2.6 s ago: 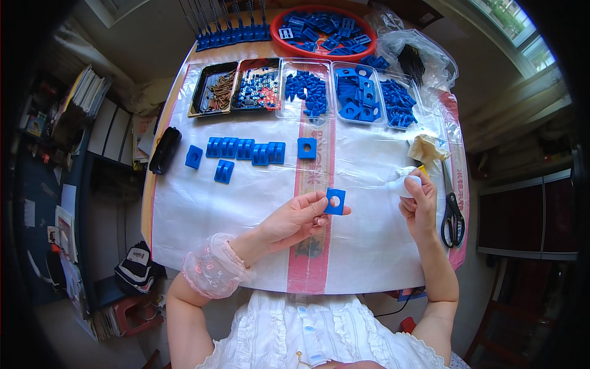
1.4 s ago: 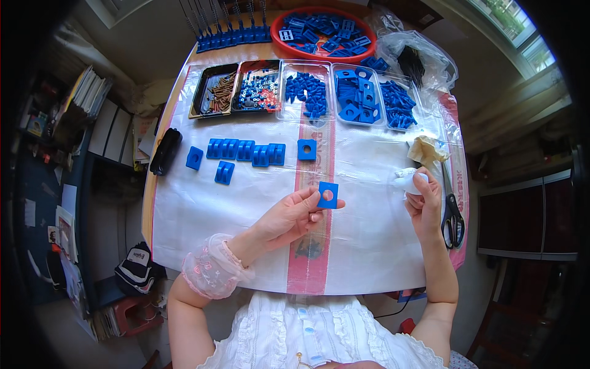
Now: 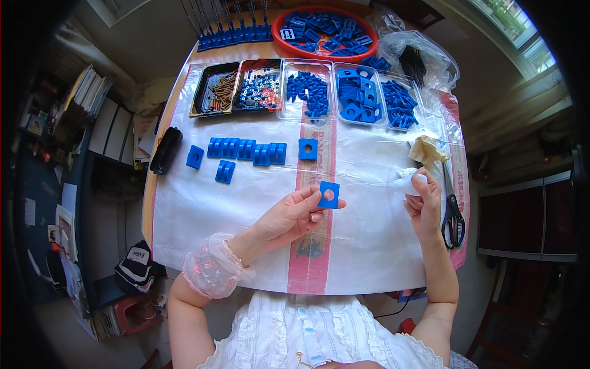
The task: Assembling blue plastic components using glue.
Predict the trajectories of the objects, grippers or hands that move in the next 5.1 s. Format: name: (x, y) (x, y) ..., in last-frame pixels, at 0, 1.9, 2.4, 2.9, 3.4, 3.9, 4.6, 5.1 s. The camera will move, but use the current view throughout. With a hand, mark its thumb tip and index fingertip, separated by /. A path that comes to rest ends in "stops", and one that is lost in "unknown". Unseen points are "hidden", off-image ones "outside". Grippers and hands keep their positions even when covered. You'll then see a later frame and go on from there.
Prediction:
small white glue bottle: (412, 184) (408, 189) (409, 189) (408, 189) (408, 189) (410, 187) (402, 192) (401, 192)
left hand: (321, 190)/(333, 193) (313, 187)/(324, 187) (313, 186)/(324, 187) (314, 188)/(323, 187) (314, 187)/(323, 186) (313, 187)/(324, 187) (318, 188)/(329, 189) (319, 190)/(330, 189)
right hand: (415, 176)/(419, 185) (412, 181)/(415, 187) (412, 181)/(415, 188) (411, 180)/(415, 188) (412, 181)/(415, 188) (415, 179)/(417, 186) (405, 184)/(409, 189) unknown

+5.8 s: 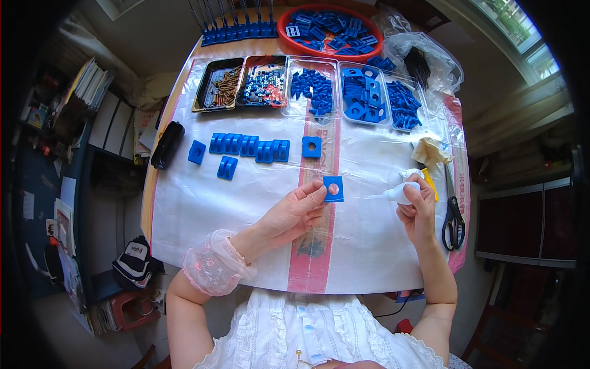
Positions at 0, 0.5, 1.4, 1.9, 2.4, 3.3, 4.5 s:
small white glue bottle: (404, 193) (404, 193) (404, 193) (405, 193) (405, 193) (406, 194) (414, 186)
right hand: (407, 185)/(411, 190) (407, 185)/(410, 192) (408, 185)/(411, 190) (408, 185)/(411, 191) (408, 185)/(412, 192) (409, 185)/(414, 193) (420, 177)/(421, 185)

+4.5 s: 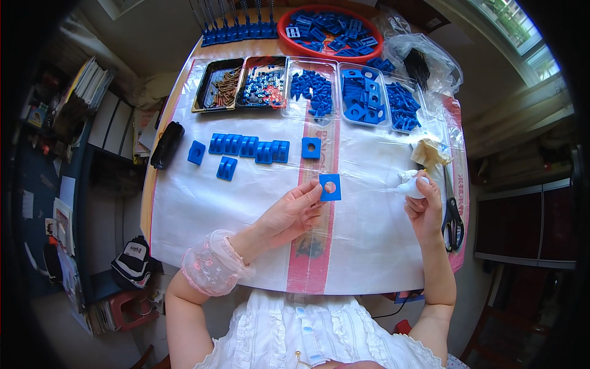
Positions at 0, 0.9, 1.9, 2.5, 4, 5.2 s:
right hand: (420, 178)/(420, 186) (410, 186)/(413, 193) (409, 186)/(411, 191) (422, 181)/(421, 186) (423, 177)/(422, 183) (420, 181)/(420, 187)

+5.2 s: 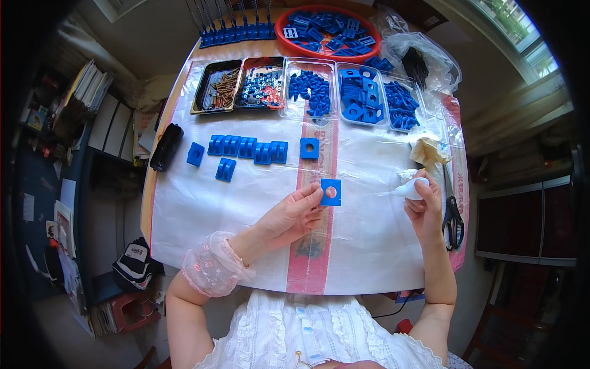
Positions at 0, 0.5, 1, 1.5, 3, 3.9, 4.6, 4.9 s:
small white glue bottle: (413, 188) (419, 172) (418, 165) (409, 191) (402, 196) (418, 177) (415, 185) (420, 177)
left hand: (320, 188)/(331, 192) (320, 190)/(330, 192) (318, 190)/(328, 191) (312, 183)/(322, 185) unknown
right hand: (419, 180)/(419, 186) (432, 169)/(423, 164) (415, 166)/(415, 152) (413, 189)/(405, 183) (402, 195)/(396, 192) (423, 179)/(413, 169) (421, 182)/(417, 181) (427, 173)/(422, 174)

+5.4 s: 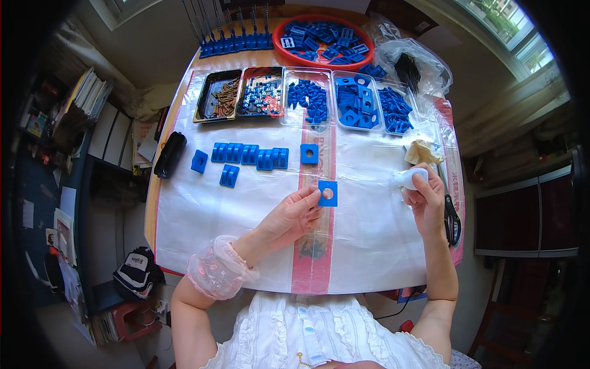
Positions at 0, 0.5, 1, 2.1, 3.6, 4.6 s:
small white glue bottle: (414, 178) (413, 178) (413, 178) (419, 171) (416, 164) (377, 151)
right hand: (418, 174)/(414, 176) (416, 174)/(413, 176) (415, 173)/(412, 176) (428, 167)/(419, 163) (414, 169)/(413, 157) (372, 158)/(377, 147)

